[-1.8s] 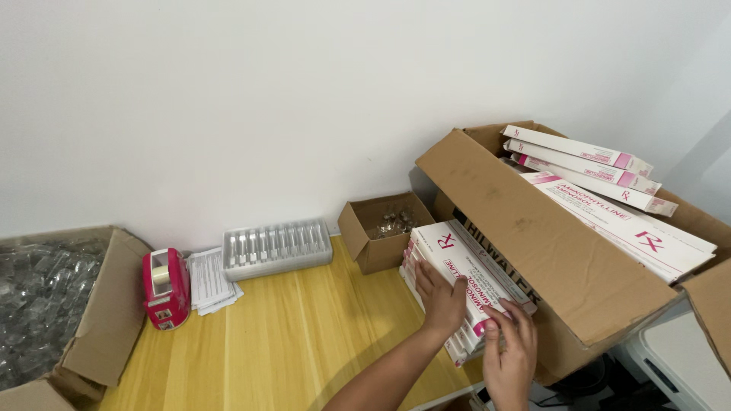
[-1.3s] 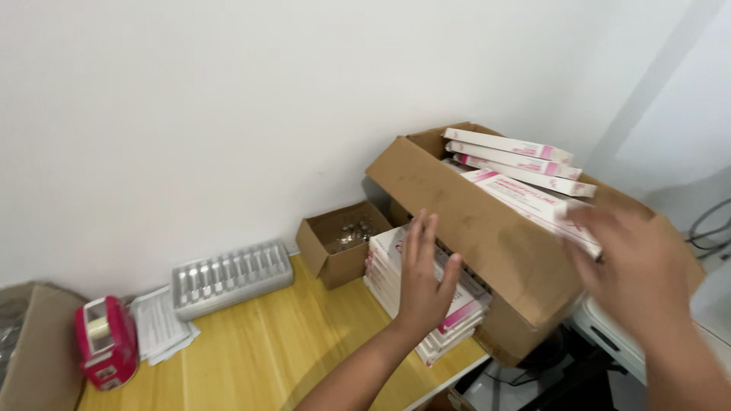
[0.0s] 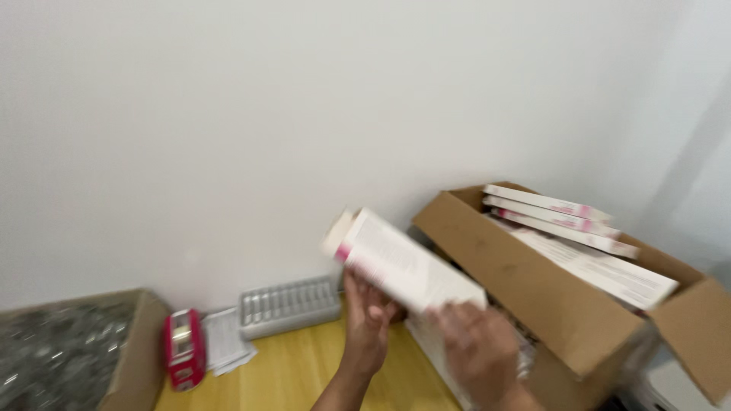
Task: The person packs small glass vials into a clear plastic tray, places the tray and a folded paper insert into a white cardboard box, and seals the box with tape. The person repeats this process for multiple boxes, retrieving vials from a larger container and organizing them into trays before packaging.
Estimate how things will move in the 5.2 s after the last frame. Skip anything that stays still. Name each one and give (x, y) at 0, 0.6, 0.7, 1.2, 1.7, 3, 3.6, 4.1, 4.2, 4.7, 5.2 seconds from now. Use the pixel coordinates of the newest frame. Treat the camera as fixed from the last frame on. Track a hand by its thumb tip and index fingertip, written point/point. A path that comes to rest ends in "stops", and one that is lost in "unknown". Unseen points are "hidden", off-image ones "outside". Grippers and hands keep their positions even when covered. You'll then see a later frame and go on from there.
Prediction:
open-ended white and pink medicine carton: (405, 265) (304, 378) (299, 381) outside outside stops
clear plastic vial tray: (288, 300) (288, 300) (288, 300) (288, 300) (281, 295) (322, 336) (362, 381) (372, 399) (371, 400) (351, 387) (351, 376)
left hand: (390, 297)/(363, 255) (245, 401)/(262, 382) (241, 404)/(259, 386) (226, 396)/(240, 366) (291, 355)/(286, 318) (257, 327)/(263, 308) (280, 333)/(289, 322) (301, 354)/(299, 341) (310, 373)/(309, 359) (299, 369)/(299, 356) (301, 361)/(300, 346)
right hand: (443, 321)/(438, 304) (326, 389)/(326, 377) (315, 399)/(319, 385) (307, 321)/(306, 313) (290, 307)/(292, 305) (332, 370)/(318, 358) (332, 399)/(332, 359) (372, 396)/(361, 370) (374, 398)/(363, 376) (360, 376)/(353, 367) (366, 337)/(366, 334)

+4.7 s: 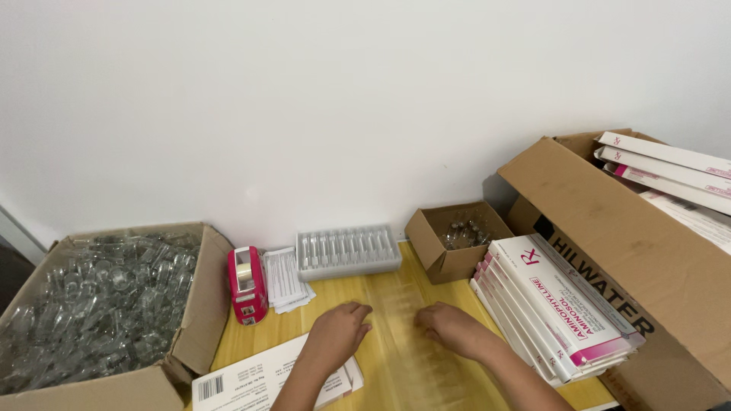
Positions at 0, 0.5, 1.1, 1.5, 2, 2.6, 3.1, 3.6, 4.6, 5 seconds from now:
small glass vial: hidden hidden hidden (440, 230) (472, 213) (499, 212) (475, 219) (366, 319) (364, 348) (366, 352)
small glass vial: hidden hidden hidden hidden hidden hidden (426, 215) (333, 274) (337, 283) (337, 285)
left hand: (368, 327)/(366, 313) (371, 320)/(367, 303) (382, 319)/(377, 306) (393, 300)/(389, 291) (456, 237)/(452, 230) (449, 242)/(449, 239) (404, 216)/(403, 210) (303, 264)/(312, 263) (307, 270)/(317, 273) (307, 273)/(317, 275)
right hand: (429, 336)/(421, 326) (437, 298)/(436, 294) (449, 234)/(452, 230) (446, 221)/(446, 216) (483, 206)/(485, 201) (512, 206)/(512, 202) (497, 209)/(497, 198) (366, 297)/(361, 293) (360, 331)/(353, 315) (373, 356)/(353, 330)

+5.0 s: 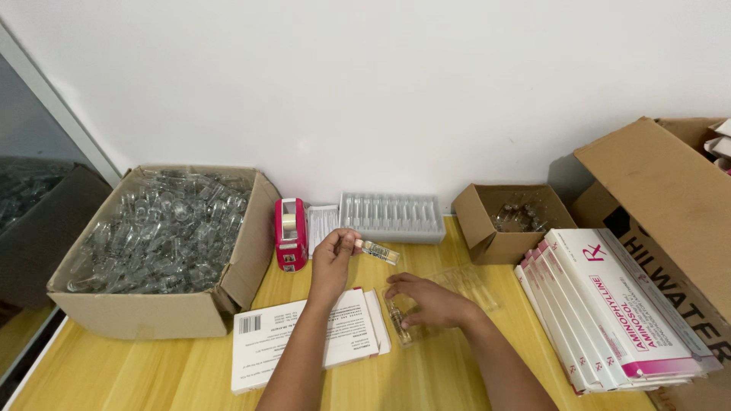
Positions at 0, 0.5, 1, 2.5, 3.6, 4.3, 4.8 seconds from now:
small glass vial: (378, 251) (389, 265) (411, 311) hidden hidden (413, 316) (413, 316)
small glass vial: hidden hidden hidden hidden (567, 226) (496, 214) (424, 304)
small glass vial: hidden hidden hidden hidden hidden (429, 221) (400, 267)
left hand: (351, 235)/(360, 239) (368, 246)/(371, 250) (393, 287)/(391, 276) (518, 203)/(515, 201) (542, 204)/(537, 204) (426, 193)/(429, 199) (405, 277)/(396, 265)
right hand: (404, 326)/(388, 298) (412, 273)/(406, 262) (413, 313)/(414, 297) (515, 231)/(519, 222) (561, 230)/(559, 220) (501, 227)/(498, 212) (421, 305)/(422, 288)

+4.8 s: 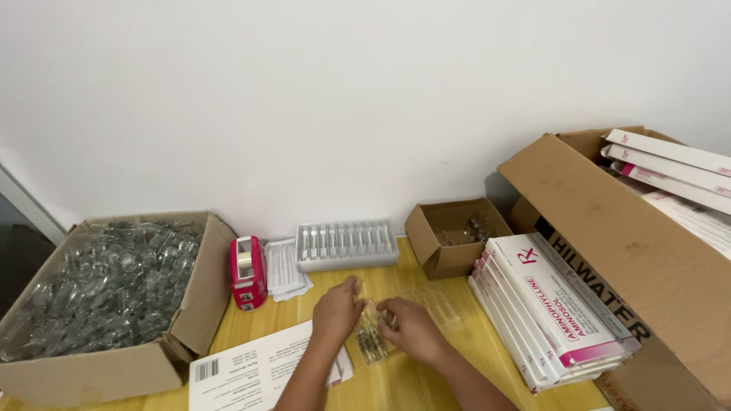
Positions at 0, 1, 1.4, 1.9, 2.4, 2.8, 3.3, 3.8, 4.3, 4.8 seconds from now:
small glass vial: (359, 292) (391, 303) (389, 331) stops
small glass vial: hidden hidden hidden hidden (442, 217) (493, 217) (510, 214) (477, 231) (414, 310) (401, 326)
small glass vial: hidden hidden hidden hidden hidden hidden hidden (442, 212) (382, 272) (385, 280)
left hand: (364, 301)/(354, 290) (379, 281)/(389, 287) (379, 284)/(372, 272) (379, 281)/(377, 275) (406, 240)/(403, 240) (453, 238)/(450, 238) (453, 239)/(452, 237) (420, 198)/(431, 197) (356, 261)/(367, 261) (363, 268)/(373, 267)
right hand: (380, 326)/(380, 310) (383, 316)/(387, 297) (392, 334)/(393, 315) (438, 230)/(436, 224) (450, 205)/(453, 204) (509, 213)/(509, 214) (523, 214)/(520, 214) (503, 220)/(494, 218) (410, 288)/(402, 284) (401, 299)/(400, 289)

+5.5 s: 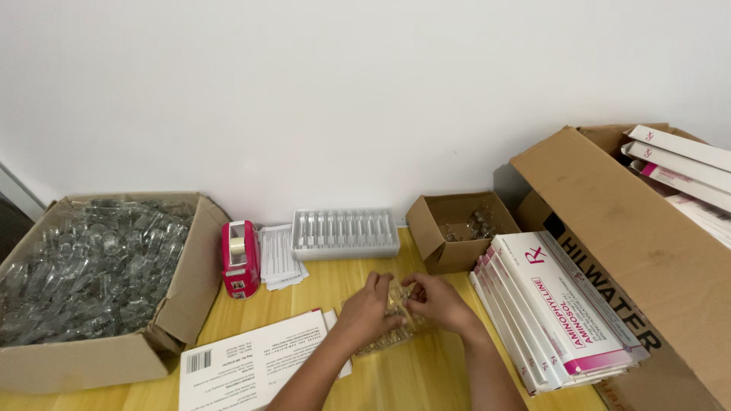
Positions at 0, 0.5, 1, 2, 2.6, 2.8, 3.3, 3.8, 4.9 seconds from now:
small glass vial: hidden hidden hidden hidden hidden hidden (487, 214) (512, 226) (514, 226)
left hand: (403, 321)/(388, 278) (404, 332)/(388, 289) (403, 332)/(388, 289) (397, 333)/(388, 285) (473, 234)/(469, 234) (477, 240)/(483, 243) (491, 195)/(471, 199) (494, 207)/(477, 215) (452, 242)/(457, 242)
right hand: (406, 304)/(404, 286) (407, 302)/(408, 291) (409, 314)/(409, 296) (411, 318)/(407, 300) (487, 251)/(491, 249) (480, 257)/(485, 254) (480, 253)/(485, 247) (489, 247)/(501, 240) (489, 246)/(499, 238)

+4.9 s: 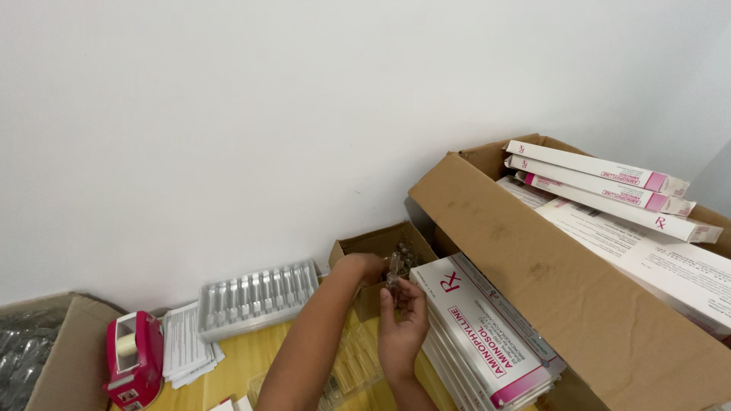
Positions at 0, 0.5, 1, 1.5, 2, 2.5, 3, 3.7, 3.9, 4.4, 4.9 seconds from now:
small glass vial: (393, 272) (393, 274) (366, 280) (314, 375) (320, 387) (313, 392) (313, 392) (313, 392) hidden hidden hidden
small glass vial: hidden (391, 251) (320, 275) (275, 342) (277, 344) (292, 350) (332, 364) (332, 365) (341, 373) hidden hidden
left hand: (370, 283)/(377, 281) (387, 253)/(386, 249) (317, 265)/(325, 269) (273, 337)/(281, 332) (279, 335)/(286, 332) (299, 346)/(301, 343) outside/(300, 343) outside/(300, 340) (341, 335)/(322, 288) (370, 274)/(371, 266) (385, 279)/(384, 278)
right hand: (383, 292)/(394, 281) (384, 294)/(395, 282) (367, 299)/(373, 284) (323, 377)/(328, 356) (334, 385)/(328, 366) (306, 361)/(308, 346) (337, 366)/(340, 344) (337, 367)/(337, 349) (345, 322)/(346, 304) (375, 300)/(378, 286) (375, 301)/(375, 286)

